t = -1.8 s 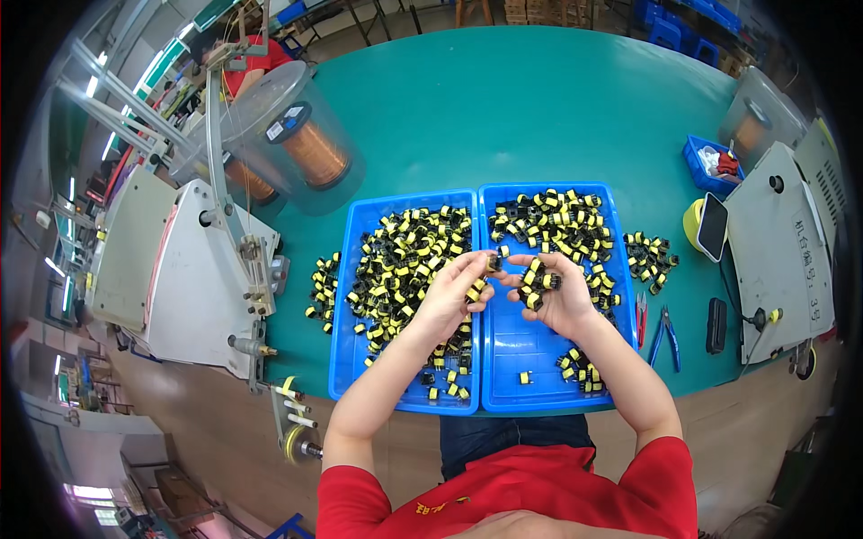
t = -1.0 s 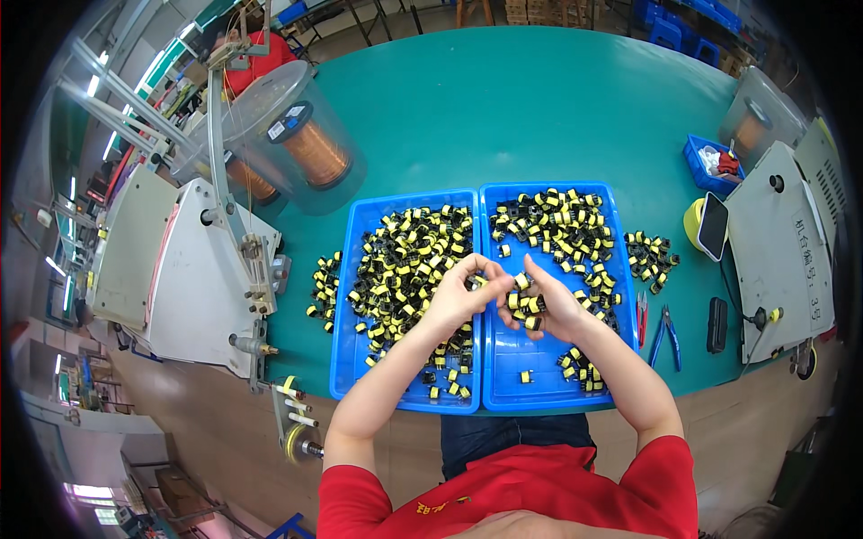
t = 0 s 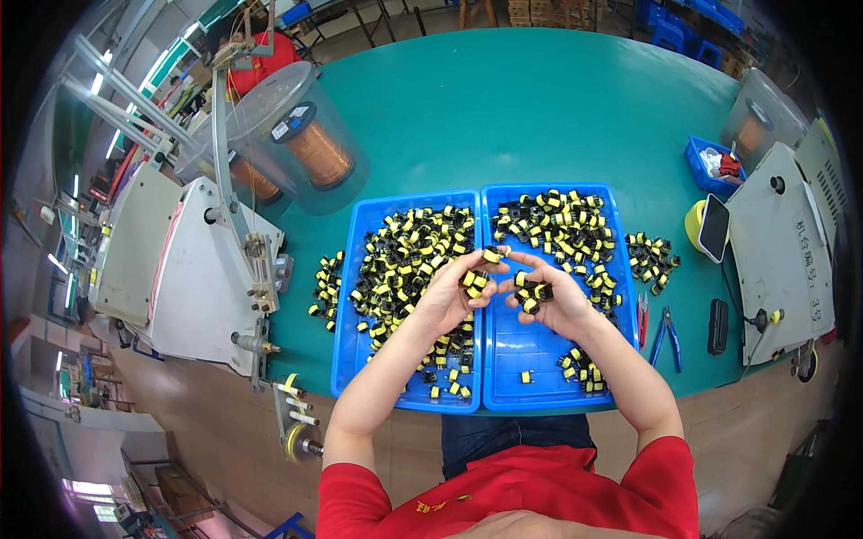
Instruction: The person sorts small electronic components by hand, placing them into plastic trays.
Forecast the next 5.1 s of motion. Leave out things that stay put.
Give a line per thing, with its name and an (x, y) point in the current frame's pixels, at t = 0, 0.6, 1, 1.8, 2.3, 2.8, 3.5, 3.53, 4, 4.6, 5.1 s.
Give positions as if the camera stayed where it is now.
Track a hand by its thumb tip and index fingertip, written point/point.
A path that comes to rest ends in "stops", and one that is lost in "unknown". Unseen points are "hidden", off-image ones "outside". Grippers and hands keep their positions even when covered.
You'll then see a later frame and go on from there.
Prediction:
bunch of yellow and black components: (530, 292) (531, 280) (531, 282) (524, 307) (526, 293) (521, 282) (526, 297) (526, 297) (528, 294) (526, 275) (527, 276)
bunch of yellow and black components: (479, 278) (479, 275) (480, 281) (479, 284) (489, 261) (488, 266) (478, 282) (478, 283) (487, 286) (490, 283) (483, 281)
left hand: (475, 248)/(500, 250) (502, 274)/(497, 267) (489, 277)/(498, 263) (507, 295)/(509, 268) (476, 253)/(496, 242) (477, 252)/(500, 249) (494, 266)/(496, 251) (497, 270)/(498, 254) (518, 297)/(518, 268) (490, 261)/(513, 254) (504, 276)/(497, 279)
right hand: (528, 269)/(509, 257) (512, 284)/(516, 265) (510, 289)/(510, 257) (517, 269)/(502, 262) (531, 264)/(509, 268) (511, 277)/(506, 265) (518, 275)/(517, 249) (522, 271)/(519, 249) (536, 256)/(519, 252) (526, 258)/(521, 252) (537, 253)/(510, 256)

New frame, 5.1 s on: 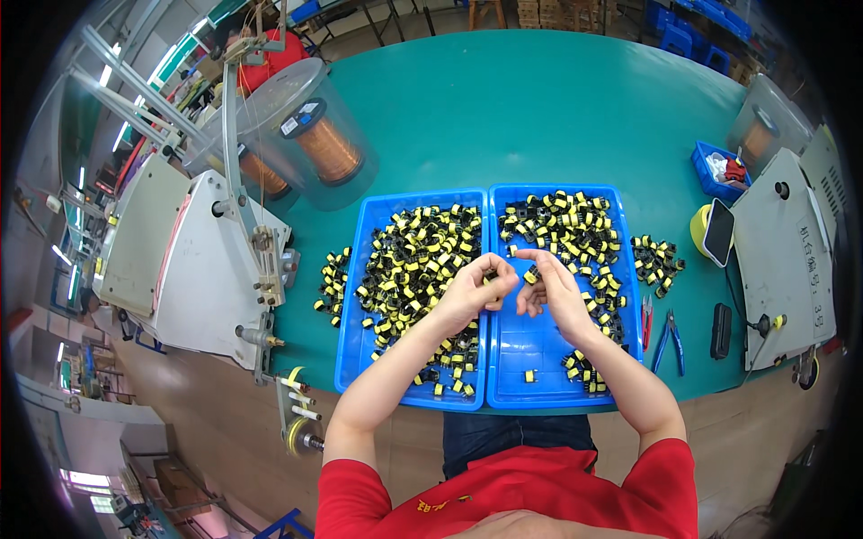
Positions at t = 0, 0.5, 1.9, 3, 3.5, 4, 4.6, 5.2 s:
bunch of yellow and black components: hidden hidden (534, 261) (536, 268) (536, 273) (536, 271) (533, 266) (524, 309)
left hand: (510, 275)/(503, 277) (489, 265)/(507, 267) (432, 232)/(454, 231) (440, 233)/(460, 232) (440, 233)/(460, 232) (441, 234)/(461, 232) (448, 237)/(466, 234) (512, 288)/(509, 257)
right hand: (544, 252)/(516, 255) (541, 254)/(536, 236) (521, 281)/(524, 253) (520, 281)/(526, 252) (523, 276)/(540, 248) (519, 278)/(530, 254) (520, 271)/(537, 253) (517, 264)/(503, 278)

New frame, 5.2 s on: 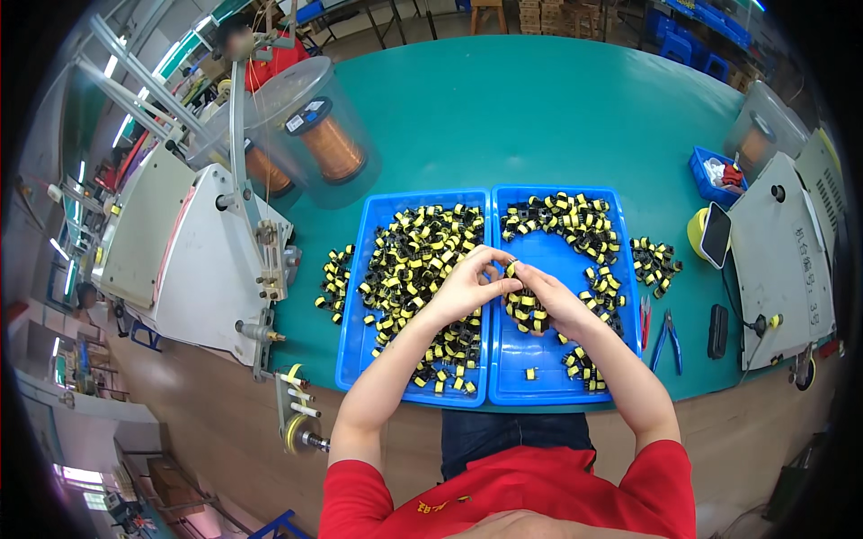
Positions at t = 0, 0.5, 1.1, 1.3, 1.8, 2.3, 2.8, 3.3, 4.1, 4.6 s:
bunch of yellow and black components: (526, 306) (534, 286) (534, 286) (532, 287) (528, 296) (538, 284) (536, 289) (533, 298) (544, 284) (542, 289)
bunch of yellow and black components: hidden (500, 256) (500, 256) (495, 257) (484, 274) (486, 267) (494, 265) (494, 275) (488, 272) (502, 285)
left hand: (514, 286)/(511, 256) (503, 267)/(504, 236) (499, 261)/(505, 236) (494, 262)/(503, 240) (516, 285)/(517, 261) (493, 249)/(503, 243) (515, 273)/(514, 250) (521, 280)/(519, 262) (486, 240)/(501, 255) (531, 288)/(523, 271)
right hand: (520, 262)/(505, 276) (539, 250)/(515, 261) (539, 251)/(513, 257) (538, 252)/(513, 257) (530, 260)/(508, 264) (551, 248)/(515, 248) (547, 252)/(520, 255) (530, 267)/(513, 248) (548, 260)/(520, 243) (547, 265)/(520, 246)

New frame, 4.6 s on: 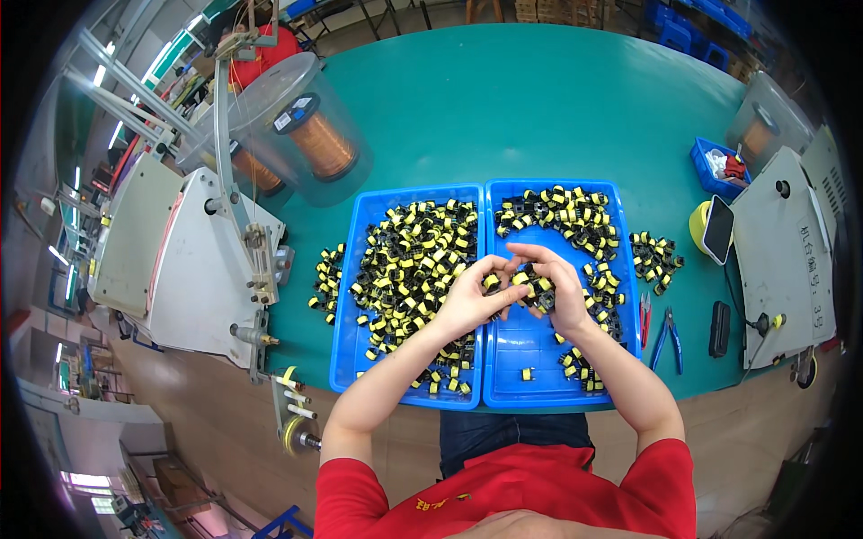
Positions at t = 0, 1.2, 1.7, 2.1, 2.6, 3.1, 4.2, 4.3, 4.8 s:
bunch of yellow and black components: (495, 284) (409, 233) hidden hidden hidden hidden hidden hidden hidden
bunch of yellow and black components: hidden hidden hidden (489, 253) (490, 269) stops
left hand: (525, 288)/(517, 270) (434, 236)/(424, 218) (509, 282)/(515, 268) (474, 242)/(493, 240) (504, 268)/(508, 257) (488, 251)/(502, 257) (475, 247)/(490, 251) (475, 247)/(492, 247) (482, 248)/(501, 247)
right hand: (541, 264)/(513, 244) (540, 258)/(517, 260) (538, 253)/(506, 256) (535, 255)/(503, 257) (531, 258)/(508, 255) (526, 259)/(513, 260) (526, 255)/(508, 259) (523, 256)/(508, 256) (511, 269)/(509, 255)

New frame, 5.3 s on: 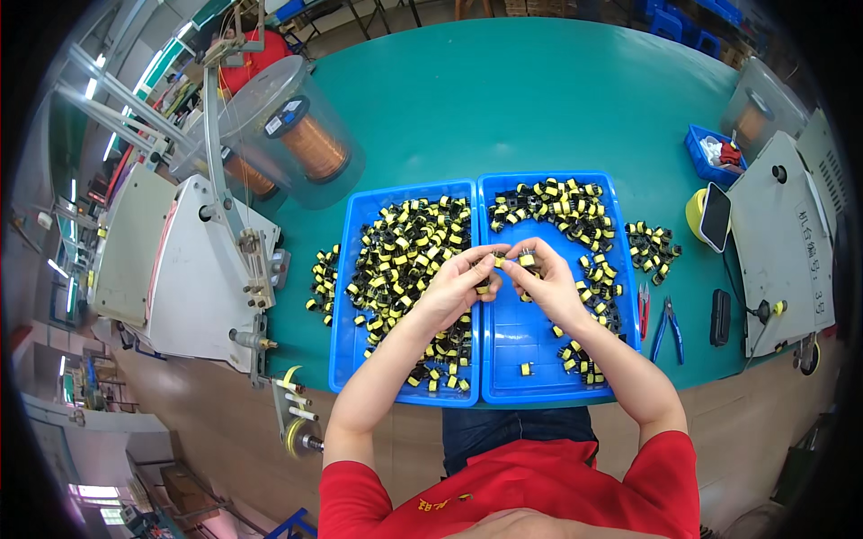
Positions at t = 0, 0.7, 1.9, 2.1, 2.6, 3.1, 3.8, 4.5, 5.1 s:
left hand: (491, 256)/(507, 251) (496, 260)/(502, 242) (500, 263)/(500, 247) (502, 265)/(502, 249) (504, 264)/(507, 246) (477, 249)/(494, 237) (487, 253)/(495, 252) (480, 248)/(498, 245) (505, 269)/(515, 266)
right hand: (507, 263)/(511, 256) (509, 261)/(512, 259) (511, 267)/(513, 266) (513, 266)/(515, 265) (511, 262)/(514, 263) (509, 265)/(507, 239) (505, 270)/(502, 230) (529, 261)/(516, 225) (533, 267)/(521, 223)

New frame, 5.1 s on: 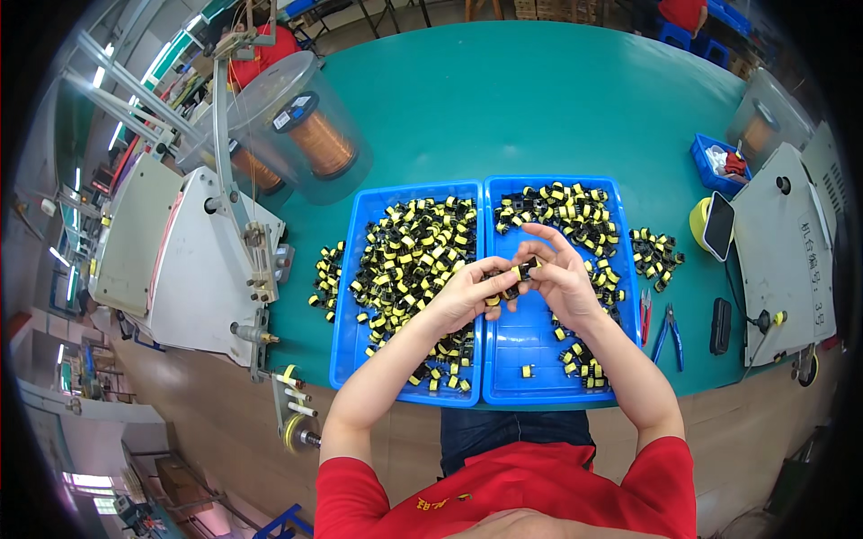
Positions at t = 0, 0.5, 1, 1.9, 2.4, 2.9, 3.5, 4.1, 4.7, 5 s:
bunch of yellow and black components: (499, 287) (492, 284) (498, 291) (462, 253) (364, 219) hidden hidden hidden hidden hidden
bunch of yellow and black components: hidden hidden hidden hidden hidden hidden (569, 306) (558, 313) (542, 306) (541, 298)
left hand: (509, 272)/(518, 269) (489, 259)/(507, 271) (500, 261)/(517, 268) (478, 252)/(477, 239) (380, 205)/(365, 201) (334, 199)/(357, 195) (350, 202)/(364, 204) (360, 199)/(372, 201) stops
right hand: (537, 271)/(525, 227) (533, 258)/(527, 235) (532, 244)/(512, 235) (517, 275)/(517, 240) (520, 270)/(517, 240) (506, 314)/(509, 306) (548, 308)/(560, 281) (537, 324)/(550, 288) (522, 328)/(522, 290) (522, 312)/(522, 281)

